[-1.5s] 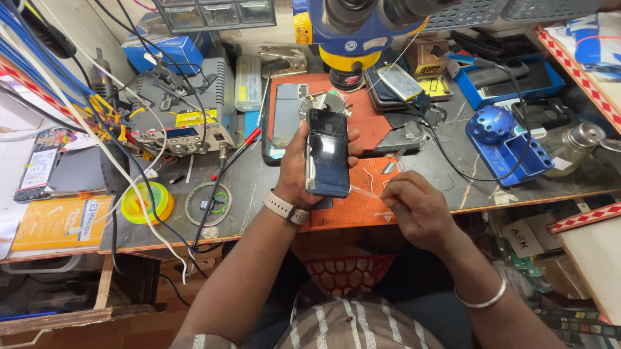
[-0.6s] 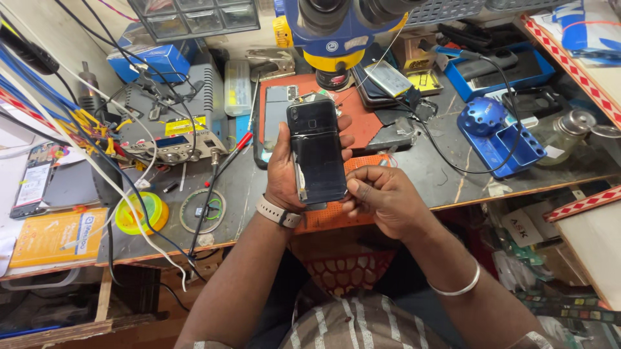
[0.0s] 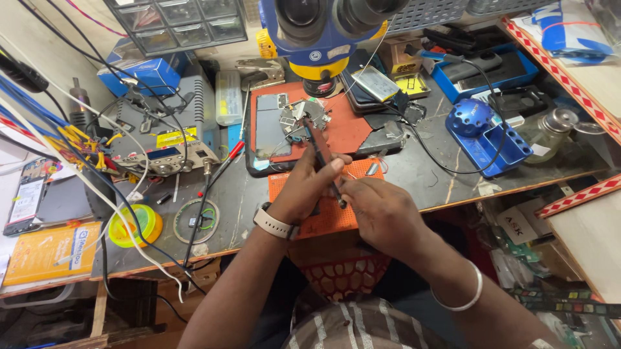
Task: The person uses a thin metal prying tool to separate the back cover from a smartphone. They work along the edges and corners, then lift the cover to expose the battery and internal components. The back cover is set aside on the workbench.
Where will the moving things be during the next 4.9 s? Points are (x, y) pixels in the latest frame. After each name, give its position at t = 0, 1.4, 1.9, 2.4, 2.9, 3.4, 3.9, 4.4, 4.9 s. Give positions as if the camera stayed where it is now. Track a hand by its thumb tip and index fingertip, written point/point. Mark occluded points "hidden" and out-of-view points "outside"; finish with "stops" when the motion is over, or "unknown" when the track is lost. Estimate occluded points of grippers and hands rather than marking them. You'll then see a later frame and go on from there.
black smartphone: (323, 160) (315, 162) (314, 160) (317, 172) (289, 171) (309, 174) stops
back cover piece with camera cutout: hidden hidden hidden hidden (282, 140) (301, 144) stops
large black back cover piece: hidden hidden hidden hidden (292, 186) (316, 189) stops
clear tape strip: (342, 197) (340, 196) (340, 195) (329, 203) (425, 147) (396, 134) stops
left hand: (336, 163)/(332, 146) (304, 140)/(333, 133) (287, 139)/(324, 132) (330, 160)/(322, 131) (276, 162)/(298, 116) (304, 165)/(313, 121) (308, 162)/(323, 127) (306, 162)/(313, 122) (312, 162)/(312, 119)
right hand: (349, 198)/(343, 188) (369, 179)/(369, 163) (363, 177)/(351, 182) (340, 201)/(332, 194) (438, 146)/(432, 147) (405, 143)/(405, 151) (411, 138)/(404, 136) (371, 181)/(385, 170) (324, 224)/(326, 202)

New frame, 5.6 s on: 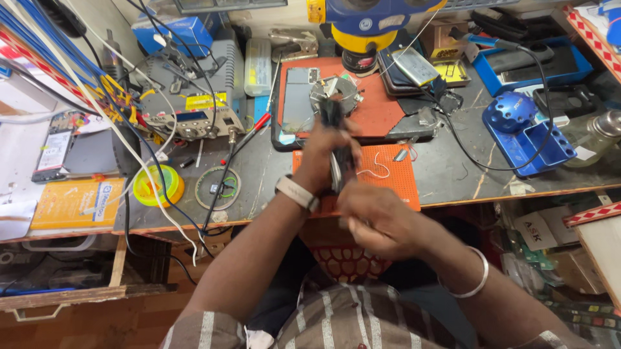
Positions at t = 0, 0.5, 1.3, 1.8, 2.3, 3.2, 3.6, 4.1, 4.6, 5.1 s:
black smartphone: (336, 145) (337, 146) (339, 150) (346, 168) (347, 169) (344, 166) (340, 163) (337, 163) stops
back cover piece with camera cutout: (332, 113) (329, 113) (336, 117) (359, 133) (363, 132) (352, 132) (350, 127) (351, 129) (348, 129) (345, 127)
large black back cover piece: (342, 165) (343, 161) (341, 164) (344, 182) (345, 183) (344, 180) (338, 177) stops
left hand: (342, 136)/(337, 98) (335, 131)/(339, 93) (313, 112)/(345, 98) (339, 124)/(378, 126) (349, 127)/(383, 127) (344, 124)/(369, 149) (341, 119)/(369, 141) (338, 118)/(362, 151) (334, 112)/(361, 139) (330, 110)/(357, 145)
right hand: (348, 231)/(348, 223) (375, 182)/(374, 174) (364, 171)/(373, 163) (358, 157)/(362, 145) (361, 153)/(365, 146) (362, 132)/(367, 129) (354, 145)/(361, 127) (351, 145)/(356, 131) (353, 151)/(357, 130) (353, 144)/(355, 130)

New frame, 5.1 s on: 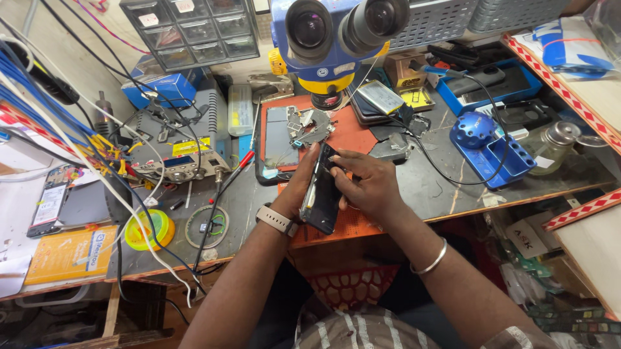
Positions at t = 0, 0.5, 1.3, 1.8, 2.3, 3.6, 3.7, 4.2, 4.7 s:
black smartphone: (321, 189) (326, 190) (336, 195) (342, 193) (342, 182) (326, 180) (324, 182) (310, 179) (311, 174)
back cover piece with camera cutout: (327, 156) (331, 156) (339, 157) (345, 161) (346, 152) hidden hidden (320, 147) (318, 141)
large black back cover piece: (322, 202) (327, 203) (338, 211) (344, 210) (341, 197) hidden hidden (306, 195) (310, 188)
clear tape strip: (329, 166) (333, 167) (339, 166) (374, 167) (368, 163) (383, 152) (377, 153) (424, 149) (423, 167)
left hand: (310, 142)/(340, 172) (310, 144)/(346, 170) (344, 159)/(362, 162) (343, 179)/(357, 158) (337, 168)/(339, 149) (318, 152)/(333, 156) (307, 153)/(333, 163) (296, 164)/(341, 162) (294, 150)/(343, 152)
right hand: (335, 172)/(336, 158) (338, 177)/(342, 160) (343, 180)/(336, 144) (388, 166)/(392, 152) (369, 166)/(366, 169) (400, 149)/(394, 156) (388, 150)/(384, 156) (423, 139)/(428, 140) (435, 154)/(439, 138)

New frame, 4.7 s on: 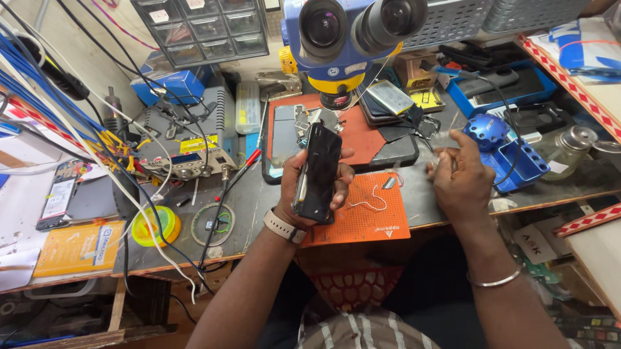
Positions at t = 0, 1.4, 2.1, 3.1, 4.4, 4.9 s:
black smartphone: (317, 174) (327, 173) (342, 174) (335, 167) (341, 171) (357, 184)
back cover piece with camera cutout: (325, 141) (333, 142) hidden hidden (334, 143) (355, 153)
large black back cover piece: (316, 188) (329, 189) hidden hidden (351, 189) (360, 213)
left hand: (301, 149)/(351, 152) (316, 149)/(352, 156) (338, 159)/(345, 148) (323, 149)/(352, 152) (349, 183)/(349, 151) (366, 203)/(356, 142)
right hand: (443, 156)/(448, 140) (431, 154)/(443, 155) (361, 218)/(364, 197) (378, 192)/(369, 182) (373, 214)/(370, 192) (353, 183)/(363, 149)

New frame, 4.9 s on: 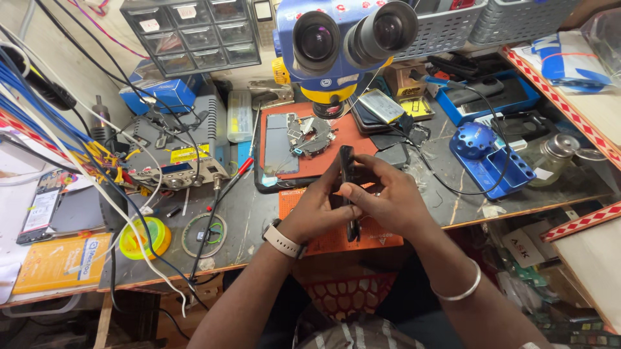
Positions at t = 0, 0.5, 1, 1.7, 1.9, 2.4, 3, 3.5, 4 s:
black smartphone: (349, 192) (347, 186) (351, 177) (344, 186) (346, 197) (344, 193) stops
back cover piece with camera cutout: (347, 161) hidden hidden (360, 159) (360, 168) (356, 167) (355, 162) stops
large black back cover piece: (353, 221) hidden hidden (334, 207) (345, 214) (340, 210) stops
left hand: (359, 210)/(348, 149) (353, 204)/(346, 148) (356, 207)/(348, 148) (347, 195)/(365, 182) (335, 184)/(357, 182) (339, 193)/(347, 162) (336, 193)/(341, 154) (333, 192)/(343, 158) (334, 187)/(340, 159)
right hand: (346, 191)/(355, 157) (359, 174)/(355, 153) (383, 157)/(367, 149) (385, 167)/(371, 155) (366, 175)/(371, 156) (366, 179)/(376, 167) (375, 172)/(382, 165) (382, 171)/(379, 172) (391, 171)/(386, 175)

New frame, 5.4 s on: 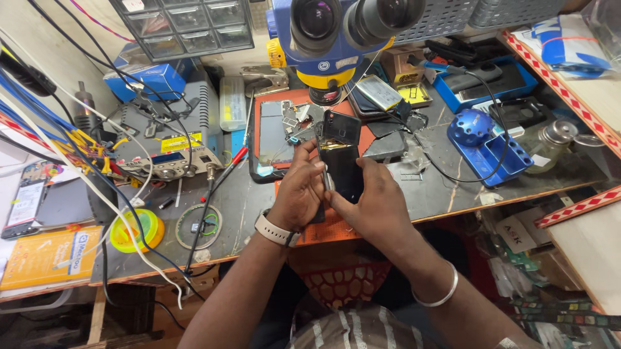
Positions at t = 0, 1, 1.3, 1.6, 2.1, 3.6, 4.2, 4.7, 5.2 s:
black smartphone: (335, 170) (340, 183) (341, 181) (341, 179) (331, 174) (327, 165) (298, 172) (287, 169) (330, 176)
back cover piece with camera cutout: (342, 128) (352, 150) (362, 144) (394, 139) (397, 169) (383, 159) stops
large black back cover piece: (344, 174) (373, 198) (373, 198) (373, 198) (373, 198) (372, 177) (378, 152) (391, 131) (360, 127)
left hand: (320, 165)/(326, 136) (333, 183)/(335, 151) (334, 181)/(337, 151) (335, 181)/(338, 151) (322, 172)/(327, 145) (317, 166)/(324, 133) (277, 143)/(320, 142) (252, 144)/(309, 127) (328, 158)/(327, 147)
right hand: (330, 194)/(361, 158) (372, 172)/(398, 133) (366, 154)/(370, 132) (403, 143)/(403, 127) (400, 171)/(423, 148) (396, 185)/(380, 172) (397, 164)/(385, 149) (407, 144)/(395, 127) (359, 187)/(362, 161)

